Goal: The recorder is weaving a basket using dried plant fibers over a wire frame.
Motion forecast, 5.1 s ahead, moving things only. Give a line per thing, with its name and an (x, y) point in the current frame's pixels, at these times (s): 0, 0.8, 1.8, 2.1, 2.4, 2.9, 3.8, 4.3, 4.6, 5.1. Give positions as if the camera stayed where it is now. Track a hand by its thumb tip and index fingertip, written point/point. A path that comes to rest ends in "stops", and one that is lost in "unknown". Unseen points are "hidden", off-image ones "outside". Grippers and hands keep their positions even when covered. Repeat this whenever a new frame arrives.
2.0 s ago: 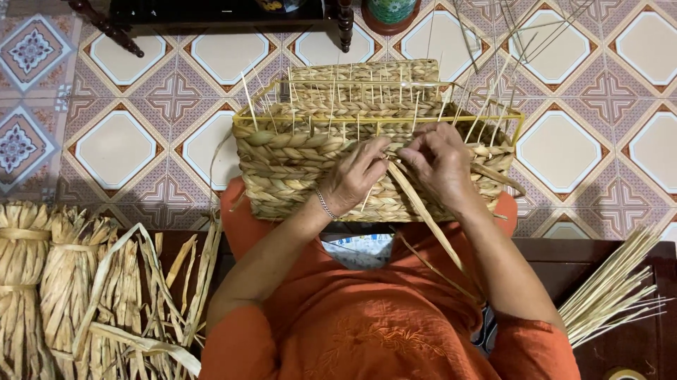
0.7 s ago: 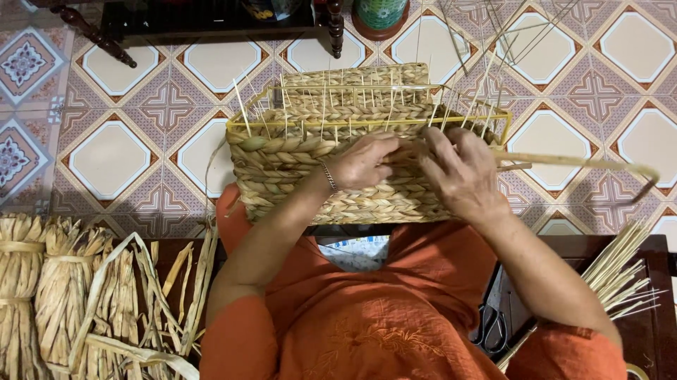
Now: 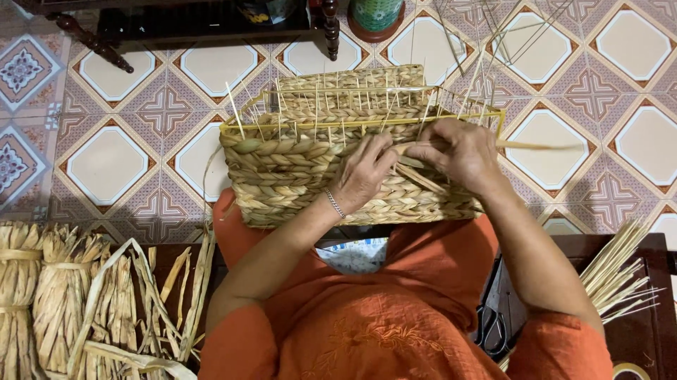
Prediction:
long golden dried fiber strand: (202, 285) (202, 285) (202, 285) (202, 285) (202, 285) (202, 285) (204, 282) (204, 281) (177, 257) (412, 196)
left hand: (392, 158)/(392, 154) (382, 133)/(388, 138) (413, 174)/(410, 164) (416, 156)/(409, 147) (404, 151)/(402, 149) (403, 140)/(400, 123) (201, 232)/(191, 229) (208, 283)/(203, 280) (188, 278)/(193, 286) (351, 246)/(346, 247)
right hand: (411, 152)/(425, 146) (413, 156)/(433, 160) (434, 139)/(441, 137) (428, 144)/(439, 144) (415, 144)/(443, 145) (472, 151)/(490, 156) (473, 152)/(486, 161) (477, 153)/(490, 162) (475, 152)/(494, 152) (441, 183)/(422, 165)

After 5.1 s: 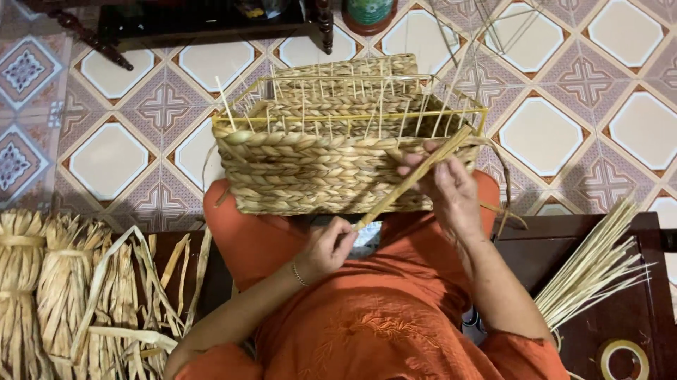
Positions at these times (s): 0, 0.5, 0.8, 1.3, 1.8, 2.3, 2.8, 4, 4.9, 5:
long golden dried fiber strand: (413, 177) (581, 225) (508, 172) (497, 161) (497, 164) hidden hidden hidden hidden hidden
left hand: (354, 231)/(348, 232) (398, 146)/(398, 129) (395, 146)/(396, 139) (397, 156)/(393, 151) (396, 130)/(407, 110) (401, 157)/(421, 136) (408, 147)/(410, 148) (415, 127)/(419, 107) (419, 152)/(422, 151) (425, 154)/(420, 151)
right hand: (442, 164)/(423, 148) (629, 109)/(627, 103) (447, 149)/(452, 145) (406, 146)/(426, 145) (423, 181)/(439, 170) (442, 136)/(453, 134) (436, 115)/(443, 120) (447, 152)/(463, 153) (450, 125)/(474, 123) (462, 121)/(471, 128)

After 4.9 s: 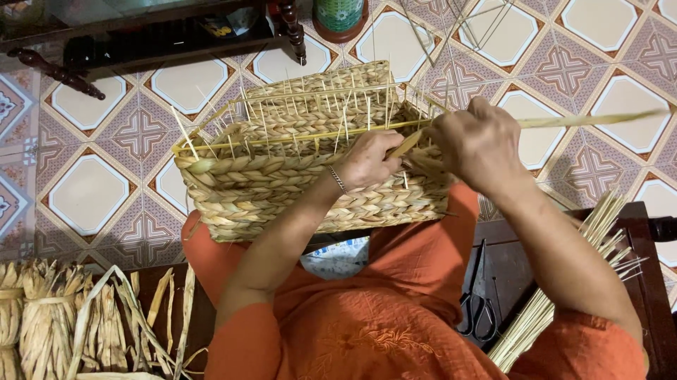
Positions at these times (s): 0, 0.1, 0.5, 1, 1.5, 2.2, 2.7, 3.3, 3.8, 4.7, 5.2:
left hand: (397, 160)/(400, 158) (403, 162)/(398, 158) (409, 156)/(406, 137) (406, 155)/(409, 128) (402, 155)/(398, 155) (386, 132)/(398, 119) (397, 151)/(416, 136) (420, 151)/(414, 148) (408, 161)/(398, 164) (407, 139)/(406, 146) (403, 143)/(407, 137)
right hand: (423, 132)/(447, 127) (436, 126)/(445, 131) (453, 121)/(448, 127) (431, 136)/(440, 132) (413, 145)/(436, 131) (424, 175)/(444, 160) (455, 170)/(457, 159) (450, 133)/(454, 134) (419, 145)/(444, 139) (452, 163)/(455, 170) (458, 181)/(465, 170)

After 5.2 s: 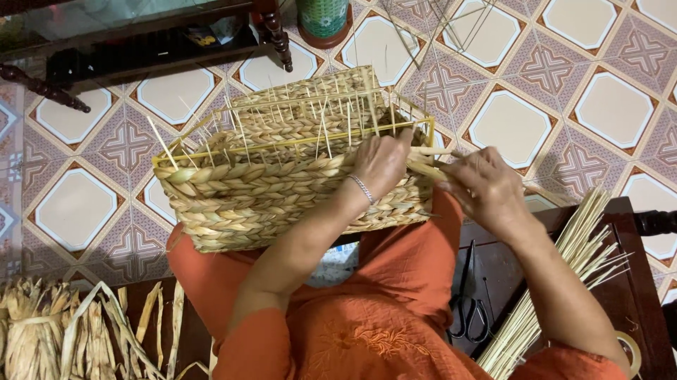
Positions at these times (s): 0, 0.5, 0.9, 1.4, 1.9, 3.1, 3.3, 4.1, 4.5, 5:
woven basket with yellow wire frame: (296, 171) (298, 171) (294, 171) (292, 170) (293, 166) (289, 170) (289, 168) (292, 171) (289, 166) (290, 158)
left hand: (391, 146)/(395, 140) (421, 165)/(407, 155) (406, 151)/(401, 153) (405, 134)/(408, 127) (414, 152)/(421, 124) (412, 151)/(406, 147) (409, 156)/(410, 133) (316, 201)/(324, 195) (399, 179)/(405, 172) (410, 141)/(411, 141)
right hand: (444, 181)/(451, 170) (442, 121)/(448, 121) (421, 144)/(440, 128) (439, 144)/(451, 147) (453, 183)/(454, 166) (424, 129)/(431, 121) (425, 125)/(437, 119) (481, 111)/(464, 114) (511, 113)/(506, 112) (456, 165)/(448, 160)

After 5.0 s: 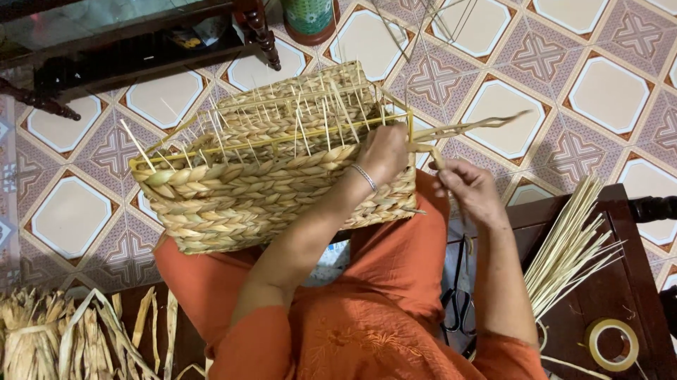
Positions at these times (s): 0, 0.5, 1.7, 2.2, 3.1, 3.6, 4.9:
woven basket with yellow wire frame: (277, 171) (277, 173) (286, 191) (313, 202) (292, 207) (254, 232) (279, 207)
left hand: (398, 150)/(398, 149) (420, 133)/(405, 149) (217, 224)/(210, 235) (220, 234)/(222, 231) (262, 211)/(252, 224) (232, 262)/(233, 240) (239, 228)/(227, 223)
right hand: (443, 173)/(436, 167) (421, 129)/(425, 137) (414, 136)/(410, 136) (413, 199)/(421, 180) (288, 238)/(286, 237) (204, 258)/(208, 262) (266, 257)/(284, 254)

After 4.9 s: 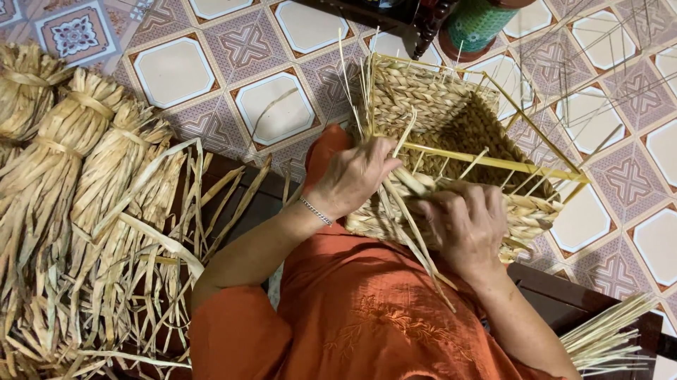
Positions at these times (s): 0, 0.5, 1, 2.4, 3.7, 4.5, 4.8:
tan dried fiber strand: (240, 205) (240, 205) (240, 205) (229, 208) hidden (505, 208) (508, 203)
left hand: (398, 161)/(388, 151) (390, 175)/(413, 164) (411, 187)/(408, 167) (231, 214)/(224, 217) (404, 185)/(407, 170) (405, 196)/(396, 196) (409, 168)/(418, 152)
right hand: (421, 197)/(440, 203) (440, 193)/(441, 189) (434, 180)/(444, 175) (451, 194)/(477, 202) unknown

